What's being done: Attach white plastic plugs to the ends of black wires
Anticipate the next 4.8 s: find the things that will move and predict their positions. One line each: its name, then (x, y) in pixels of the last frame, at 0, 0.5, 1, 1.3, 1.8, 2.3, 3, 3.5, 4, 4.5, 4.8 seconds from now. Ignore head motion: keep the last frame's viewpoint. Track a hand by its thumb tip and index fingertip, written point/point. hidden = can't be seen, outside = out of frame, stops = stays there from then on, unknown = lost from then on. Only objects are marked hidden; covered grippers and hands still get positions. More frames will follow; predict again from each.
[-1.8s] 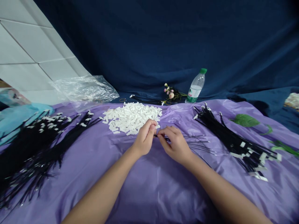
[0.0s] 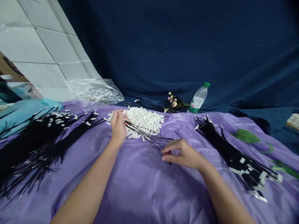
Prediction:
bunch of thin black wires: (149, 138) (138, 156) (142, 169) (152, 173) (154, 178) (155, 180) (155, 179) (155, 178) (154, 179) (151, 180) (151, 180)
left hand: (122, 109)/(125, 114) (140, 118)/(139, 123) (144, 118)/(143, 125) (154, 126)/(155, 130) (158, 132)/(160, 138) (159, 134)/(162, 138) (159, 132)/(161, 136) (159, 130)/(161, 135) (159, 129)/(160, 133) (160, 131)/(159, 140) (161, 133)/(160, 140)
right hand: (163, 156)/(161, 154) (163, 149)/(157, 143) (156, 183)/(144, 181) (155, 151)/(155, 152) (156, 145)/(156, 149) (156, 147)/(158, 149) (156, 150)/(161, 148) (159, 151)/(159, 148) (159, 152)/(157, 148) (157, 154)/(153, 153) (158, 155)/(151, 154)

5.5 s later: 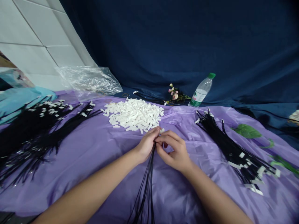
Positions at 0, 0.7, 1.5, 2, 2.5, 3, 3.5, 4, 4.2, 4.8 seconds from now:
bunch of thin black wires: (149, 176) (147, 176) (146, 174) (148, 176) (154, 169) (153, 170) stops
small white plastic plug: (162, 131) (164, 133) (162, 132) (160, 132) (162, 131) (162, 130) (164, 131) (167, 134) stops
left hand: (164, 128)/(162, 134) (163, 132)/(160, 138) (160, 133)/(159, 137) (163, 129)/(159, 137) (163, 131)/(161, 136) (163, 129)/(161, 137) (165, 128)/(163, 137) (167, 130)/(166, 139) stops
right hand: (160, 145)/(155, 142) (160, 145)/(158, 143) (158, 142)/(154, 142) (183, 122)/(181, 123) (220, 116)/(217, 120) (170, 134)/(169, 137) stops

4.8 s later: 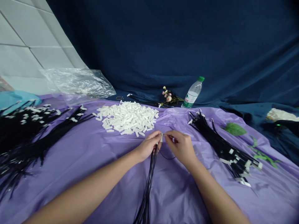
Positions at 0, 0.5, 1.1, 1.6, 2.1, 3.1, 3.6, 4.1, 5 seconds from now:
right hand: (167, 137)/(164, 137) (167, 136)/(165, 134) (161, 149)/(156, 151) (166, 146)/(161, 148) (200, 118)/(192, 118) (169, 135)/(170, 139) (171, 135)/(169, 136) (171, 135)/(169, 135) (168, 135)/(168, 132)

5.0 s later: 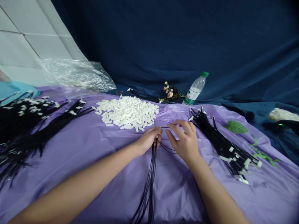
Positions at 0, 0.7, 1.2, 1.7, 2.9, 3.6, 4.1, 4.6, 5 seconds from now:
left hand: (162, 125)/(161, 135) (158, 123)/(156, 131) (158, 123)/(157, 130) (156, 122)/(157, 130) (157, 124)/(157, 131) (161, 125)/(160, 134) stops
right hand: (169, 131)/(168, 128) (154, 149)/(153, 147) (155, 145)/(151, 145) (158, 142)/(154, 142) (194, 119)/(196, 119) (166, 131)/(167, 139) (166, 131)/(167, 139) (167, 131)/(163, 131) (169, 132)/(166, 130)

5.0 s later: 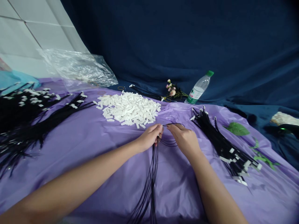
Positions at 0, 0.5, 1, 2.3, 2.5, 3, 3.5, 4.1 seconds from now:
bunch of thin black wires: (154, 168) (154, 172) (152, 175) (157, 157) (160, 151) (163, 161) (164, 160) (163, 150)
small white plastic plug: (162, 128) (161, 130) (162, 133) (155, 125) (156, 123) (157, 124) (160, 123) (159, 122)
left hand: (164, 124)/(162, 133) (165, 125)/(162, 134) (167, 129)/(162, 136) (159, 120)/(156, 129) (157, 119)/(156, 129) (160, 120)/(158, 128) (164, 117)/(161, 125) (162, 118)/(160, 126)
right hand: (170, 130)/(167, 128) (168, 130)/(165, 129) (169, 131)/(166, 130) (160, 139)/(155, 143) (159, 136)/(156, 142) (162, 136)/(162, 140) (170, 127)/(169, 127) (197, 105)/(192, 107)

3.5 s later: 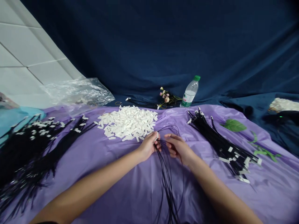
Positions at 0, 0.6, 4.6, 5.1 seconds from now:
bunch of thin black wires: (165, 171) (162, 162) (165, 172) (164, 166)
small white plastic plug: (157, 135) (156, 134) (149, 131) (149, 131)
left hand: (160, 130)/(159, 137) (158, 130)/(157, 138) outside/(165, 222) (156, 147)/(156, 145)
right hand: (166, 138)/(166, 138) (187, 114)/(184, 115) (168, 132)/(168, 133) (171, 132)/(169, 131)

